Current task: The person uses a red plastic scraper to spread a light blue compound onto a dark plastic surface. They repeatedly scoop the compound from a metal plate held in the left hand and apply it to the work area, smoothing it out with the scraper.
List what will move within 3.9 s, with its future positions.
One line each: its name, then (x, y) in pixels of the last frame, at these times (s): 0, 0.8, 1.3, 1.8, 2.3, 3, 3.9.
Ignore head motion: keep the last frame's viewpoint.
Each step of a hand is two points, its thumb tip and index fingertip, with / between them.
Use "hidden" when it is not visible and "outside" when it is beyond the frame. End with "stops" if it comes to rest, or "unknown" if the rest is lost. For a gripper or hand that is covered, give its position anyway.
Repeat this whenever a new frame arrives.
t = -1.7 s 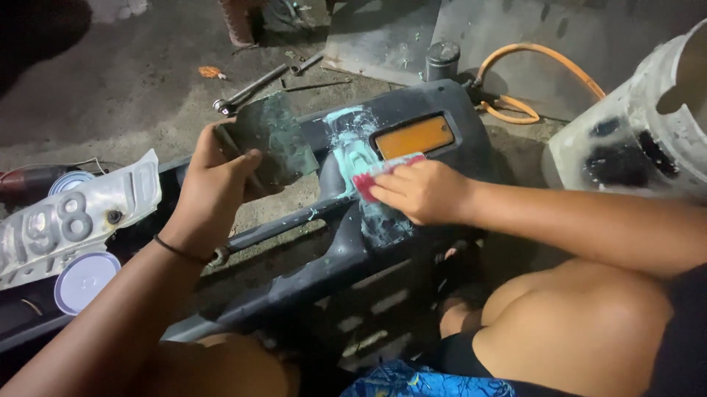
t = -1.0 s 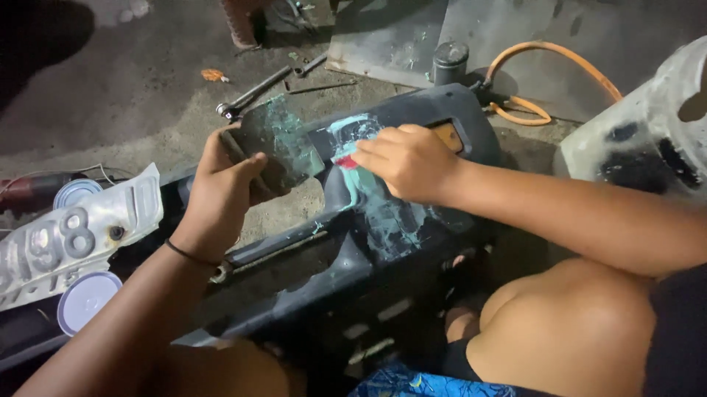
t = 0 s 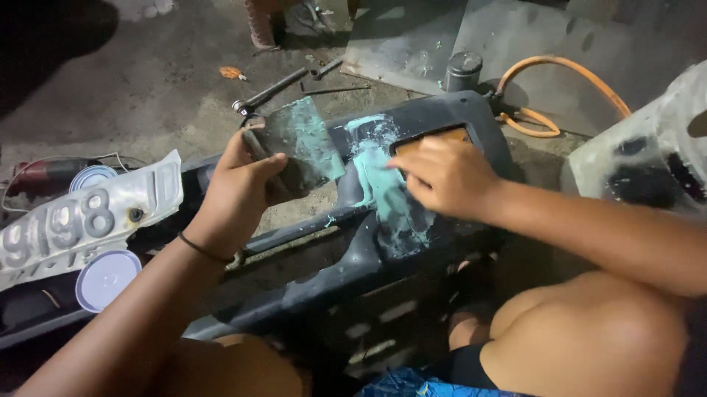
red plastic scraper: (393, 167) (411, 240) (363, 158) (379, 203) (377, 166) (385, 147) (415, 206)
metal putty plate: (295, 149) (296, 149) (300, 166) (302, 164) (301, 167) (307, 168) (301, 168)
left hand: (284, 151)/(270, 124) (278, 160)/(266, 128) (284, 169)/(279, 142) (289, 167)/(287, 140) (287, 169)/(288, 144) (293, 171)/(292, 144) (288, 170)/(284, 143)
right hand: (410, 172)/(395, 166) (426, 252)/(416, 238) (394, 150)/(377, 154) (402, 194)/(382, 199) (398, 170)/(380, 170) (411, 135)/(382, 137) (420, 220)/(405, 215)

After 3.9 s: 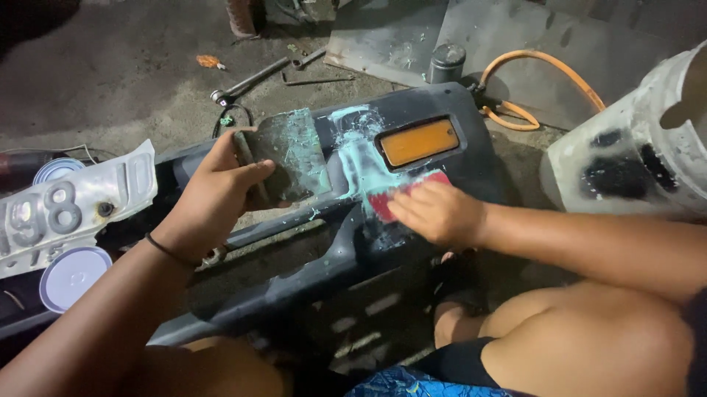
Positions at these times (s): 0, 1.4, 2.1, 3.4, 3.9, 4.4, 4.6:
red plastic scraper: (400, 197) (358, 133) (368, 156) hidden (378, 114) (366, 124) (375, 95)
metal putty plate: (284, 159) (287, 126) (300, 188) (301, 161) (284, 96) (269, 92) (287, 139)
left hand: (270, 160)/(265, 133) (271, 149)/(245, 120) (297, 190)/(296, 160) (294, 166)/(290, 134) (281, 125)/(264, 157) (261, 128)/(240, 124) (280, 154)/(264, 146)
right hand: (405, 211)/(390, 206) (366, 147)/(362, 144) (393, 151)/(372, 154) (416, 198)/(394, 199) (386, 127)/(392, 113) (367, 139)/(362, 118) (390, 101)/(382, 59)

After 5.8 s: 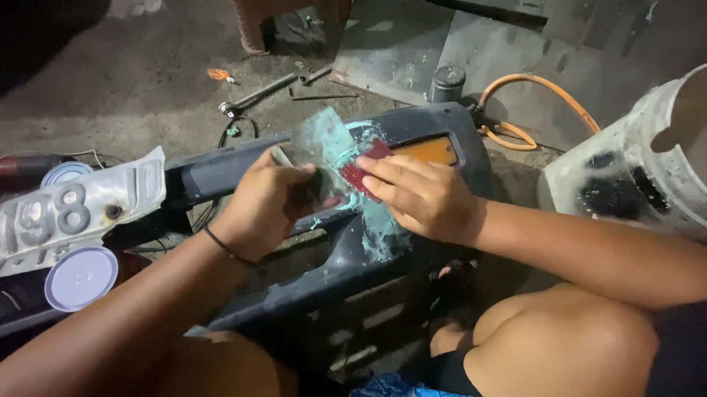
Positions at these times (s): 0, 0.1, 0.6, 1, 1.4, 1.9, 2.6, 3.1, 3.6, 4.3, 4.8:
red plastic scraper: (370, 168) (375, 167) (386, 143) (357, 197) (367, 164) (394, 225) (385, 198) (385, 155) (393, 152) (404, 149) (383, 151)
metal putty plate: (319, 158) (312, 153) (311, 169) (301, 176) (285, 157) (274, 160) (281, 158) (290, 161) (296, 165) (304, 181) (304, 190)
left hand: (314, 167)/(313, 147) (299, 165)/(297, 150) (302, 180)/(294, 160) (294, 183)/(287, 164) (273, 165)/(270, 149) (261, 171)/(243, 170) (271, 171)/(262, 164) (280, 172)/(279, 157) (287, 176)/(285, 158) (291, 186)/(292, 174) (293, 195)/(293, 183)
right hand: (377, 188)/(361, 183) (384, 187)/(369, 184) (407, 144)/(387, 128) (399, 184)/(365, 189) (397, 158)/(372, 163) (422, 209)/(397, 224) (387, 200)/(385, 198) (411, 157)/(385, 153) (420, 226)/(392, 225) (402, 134)/(399, 125) (388, 138)/(377, 139)

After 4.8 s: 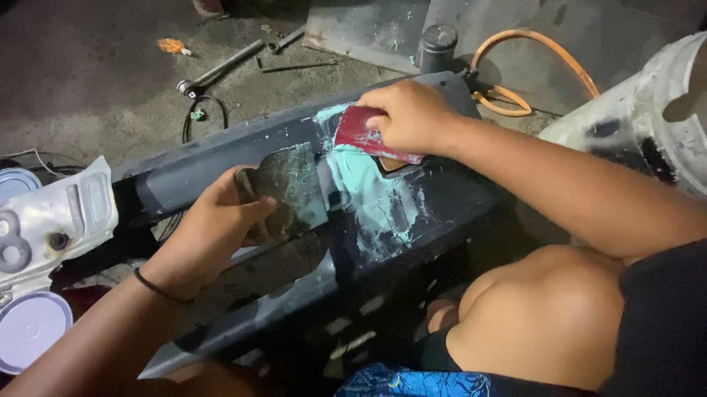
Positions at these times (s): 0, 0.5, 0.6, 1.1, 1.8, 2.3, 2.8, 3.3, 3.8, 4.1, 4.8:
red plastic scraper: (370, 135) (362, 162) (370, 179) (370, 137) (372, 141) (335, 171) (393, 172) (379, 151) (391, 134) (365, 118) (375, 168)
metal putty plate: (283, 193) (279, 195) (276, 196) (281, 149) (269, 145) (255, 184) (258, 181) (279, 129) (255, 113) (289, 163) (254, 135)
left hand: (271, 200)/(270, 185) (266, 203)/(262, 196) (263, 203)/(263, 189) (268, 176)/(238, 169) (261, 168)/(256, 126) (245, 194)/(230, 151) (249, 189)/(240, 151) (269, 158)/(231, 158) (243, 152)/(219, 120) (281, 173)/(269, 154) (244, 151)/(230, 115)
right hand: (375, 121)/(362, 121) (371, 153)/(363, 160) (380, 171)/(369, 178) (385, 153)/(392, 137) (409, 138)/(373, 133) (360, 152)/(341, 167) (396, 165)/(388, 147) (390, 165)/(402, 151) (414, 140)/(397, 119) (417, 121)/(362, 109) (390, 159)/(367, 165)

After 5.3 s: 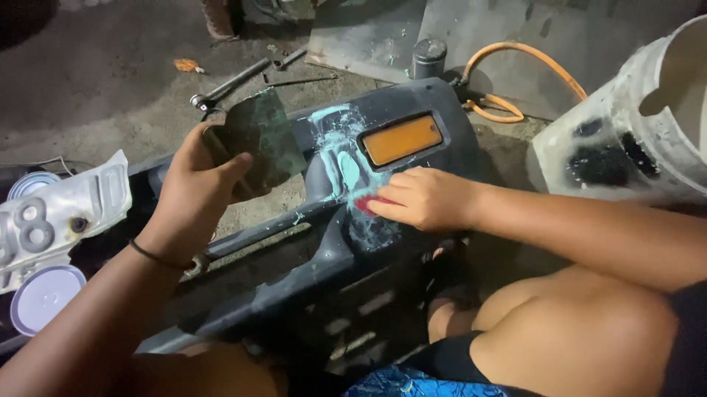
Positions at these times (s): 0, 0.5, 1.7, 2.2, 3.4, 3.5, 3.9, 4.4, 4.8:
red plastic scraper: (374, 203) (341, 134) (367, 172) (353, 133) (372, 183) (366, 203) (360, 118) (348, 153) (353, 160)
metal putty plate: (255, 142) (259, 155) (262, 154) (265, 154) (258, 161) (261, 163) (275, 157) (268, 158) (270, 162)
left hand: (253, 153)/(246, 125) (257, 163)/(251, 138) (251, 160)/(251, 137) (257, 157)/(256, 137) (258, 169)/(249, 140) (259, 170)/(248, 138) (272, 166)/(262, 134) (269, 167)/(260, 139) (267, 168)/(258, 140)
right hand: (384, 207)/(372, 205) (368, 126)/(340, 130) (365, 185)/(350, 180) (373, 133)/(352, 135) (380, 192)/(357, 188) (390, 200)/(366, 201) (373, 117)/(367, 111) (378, 145)/(359, 153) (380, 150)/(356, 160)

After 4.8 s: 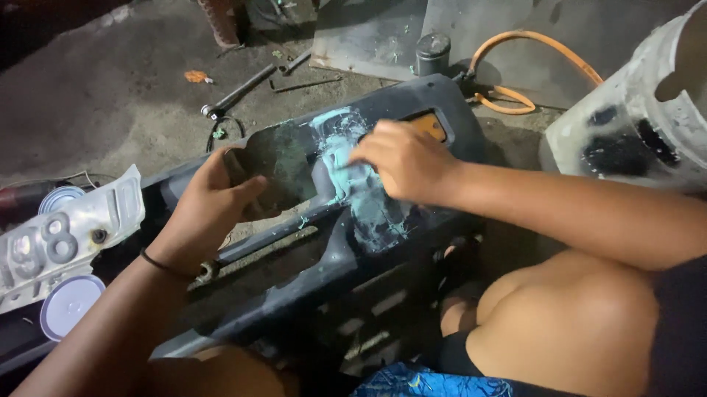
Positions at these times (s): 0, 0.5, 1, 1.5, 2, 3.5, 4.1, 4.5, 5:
red plastic scraper: (353, 163) (350, 196) (362, 127) (356, 149) hidden (355, 148) (354, 135) (343, 172) (342, 160)
metal putty plate: (272, 170) (271, 172) (285, 146) (268, 124) (268, 186) (274, 135) (285, 160) (294, 165) (253, 167)
left hand: (269, 176)/(260, 149) (272, 179)/(262, 149) (270, 160)/(263, 140) (255, 154)/(226, 146) (268, 196)/(268, 170) (261, 158)/(252, 144) (276, 171)/(268, 157) (288, 171)/(285, 153) (243, 176)/(236, 152)
right hand: (380, 152)/(357, 163) (366, 177)/(360, 188) (370, 133)/(366, 107) (365, 156)/(352, 136) (362, 138)/(337, 147) (362, 153)/(368, 148) (382, 131)/(354, 127) (366, 154)/(350, 169) (355, 157)/(345, 164)

